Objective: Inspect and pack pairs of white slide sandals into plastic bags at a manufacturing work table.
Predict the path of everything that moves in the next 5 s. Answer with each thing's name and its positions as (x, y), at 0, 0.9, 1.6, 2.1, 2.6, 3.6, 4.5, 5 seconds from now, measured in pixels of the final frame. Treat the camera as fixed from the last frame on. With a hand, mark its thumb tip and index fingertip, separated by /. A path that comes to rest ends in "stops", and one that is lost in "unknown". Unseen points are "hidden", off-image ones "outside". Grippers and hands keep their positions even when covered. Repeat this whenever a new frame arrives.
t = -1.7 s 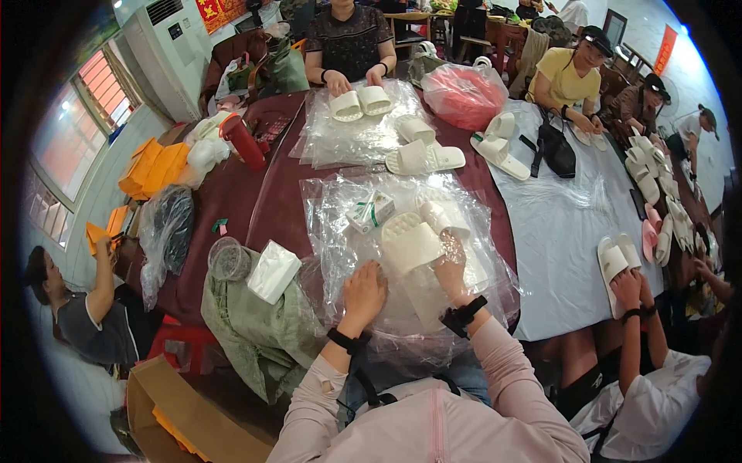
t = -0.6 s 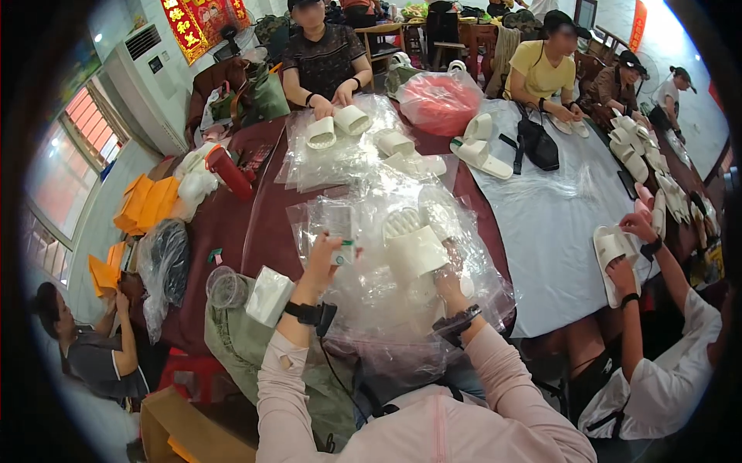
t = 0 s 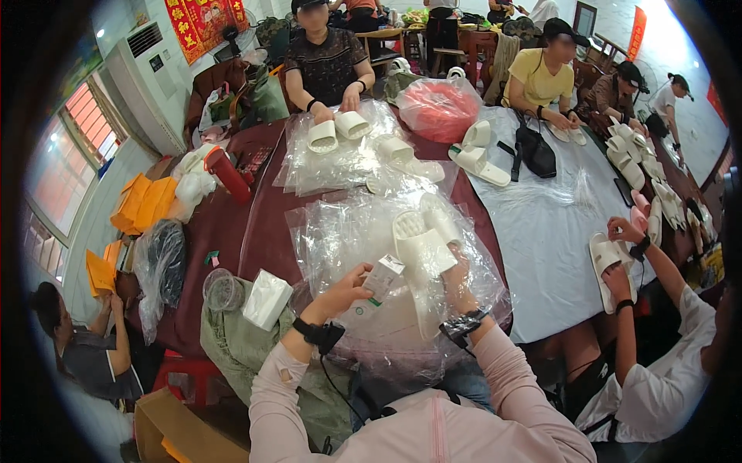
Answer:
pair of white slide sandals: (429, 255) (427, 264) (457, 269) (474, 303) (435, 284) (438, 326) (257, 393) (284, 384)
clear plastic bag: (427, 257) (423, 259) (439, 256) (472, 298) (446, 293) (447, 342) (264, 410) (289, 395)
small white and green box: (378, 284) (360, 235) (353, 244) stops
left hand: (368, 291)/(375, 270) (369, 246)/(340, 233) (371, 251)/(345, 231) (418, 328)/(414, 298) (434, 326)/(437, 313) (450, 402)/(460, 354) (347, 392)/(335, 389) (365, 417)/(358, 412)
right hand: (435, 253)/(435, 244) (433, 252)/(430, 242) (474, 260)/(475, 252) (488, 297)/(492, 287) (448, 276)/(453, 266) (510, 347)/(517, 318) (295, 392)/(285, 381) (315, 388)/(304, 379)

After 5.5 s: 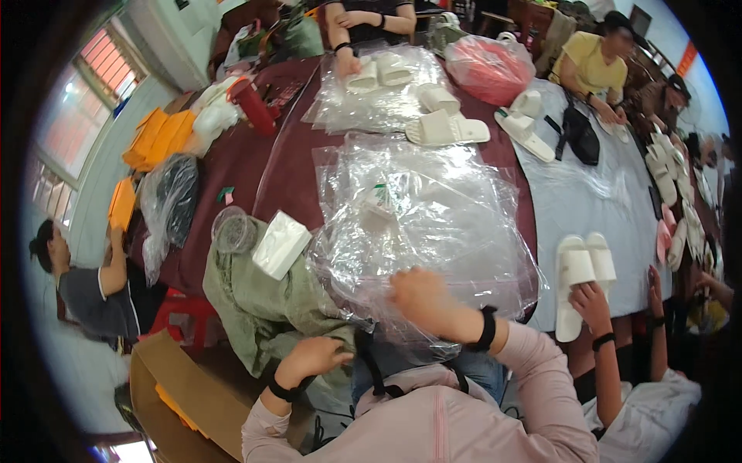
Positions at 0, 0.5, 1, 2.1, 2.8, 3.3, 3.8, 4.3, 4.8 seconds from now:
small white and green box: (379, 199) (379, 199) (379, 199) hidden (394, 200) (408, 222) (374, 198) (353, 193) (369, 170)
pair of white slide sandals: (583, 275) (583, 275) (571, 280) (482, 246) (502, 240) (545, 234) stops
left hand: (351, 351)/(344, 345) (420, 243)/(422, 226) (455, 215)/(456, 177) (411, 195)/(403, 169) (391, 214)/(383, 186) (401, 233)/(400, 205) (371, 198)/(360, 182) (337, 189)/(359, 189) (375, 184)/(368, 155)
right hand: (390, 301)/(395, 286) (456, 198)/(463, 199) (556, 290)/(572, 285) (487, 248)/(493, 240) (506, 237)/(511, 226) (453, 249)/(464, 222) (416, 225)/(420, 215) (379, 209)/(381, 202) (375, 224)/(384, 194)

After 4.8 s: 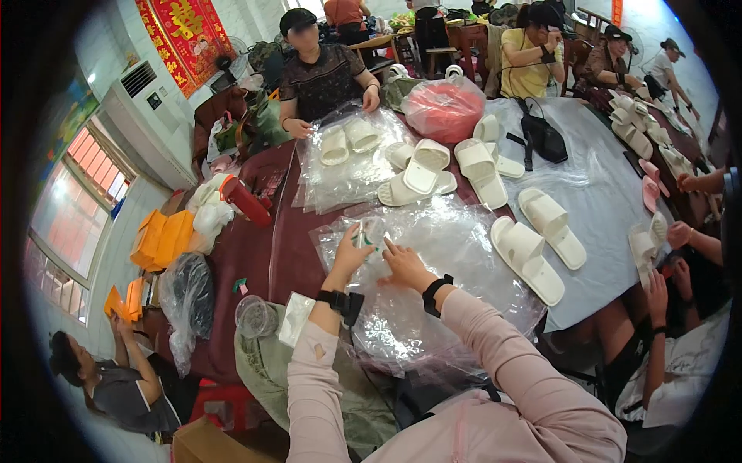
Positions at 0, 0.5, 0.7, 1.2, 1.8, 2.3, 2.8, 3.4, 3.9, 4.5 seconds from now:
pair of white slide sandals: (538, 243) (538, 243) (538, 243) (530, 243) (526, 262) (468, 360) (475, 325) (464, 307) (449, 299) (453, 290)
clear plastic bag: hidden hidden (431, 288) (431, 288) (431, 288) (440, 285) (456, 278) (454, 281) (447, 280) (449, 277)
left hand: (373, 248)/(360, 223) (383, 268)/(378, 238) (432, 332)/(439, 309) (430, 343)/(432, 323) (418, 335)/(423, 314) (411, 304)/(416, 291) (411, 302)/(417, 287) (428, 306)/(431, 284) (434, 317)/(440, 294) (429, 314)/(429, 289)
right hand: (382, 283)/(383, 254) (421, 257)/(429, 226) (460, 253)/(466, 231) (533, 247)/(539, 235) (539, 262)/(538, 254) (484, 348)/(480, 347) (483, 327)/(481, 321) (453, 314)/(457, 305) (446, 307)/(447, 300) (449, 300)/(449, 286)

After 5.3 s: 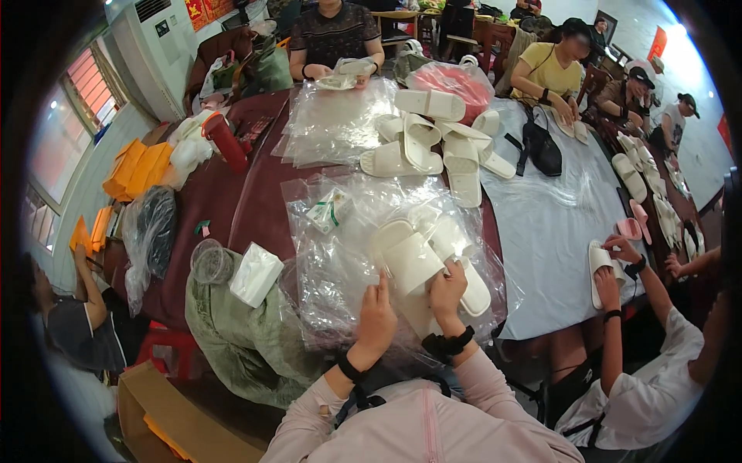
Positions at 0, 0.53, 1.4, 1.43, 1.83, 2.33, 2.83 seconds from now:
pair of white slide sandals: (429, 262) (465, 273) (418, 276) (422, 275) (433, 280) (415, 282) (418, 313)
clear plastic bag: (417, 255) (443, 257) (417, 265) (421, 264) (431, 268) (429, 272) (429, 301)
left hand: (384, 304)/(381, 272) (421, 291)/(427, 264) (380, 288)/(380, 284) (374, 284)/(377, 282) (387, 295)/(392, 290) (344, 258)/(342, 252) (325, 288)/(329, 295)
right hand: (438, 272)/(437, 264) (471, 280)/(473, 274) (439, 292)/(442, 278) (442, 290)/(447, 276) (472, 277)/(483, 269) (492, 256)/(491, 278) (497, 288)/(505, 317)

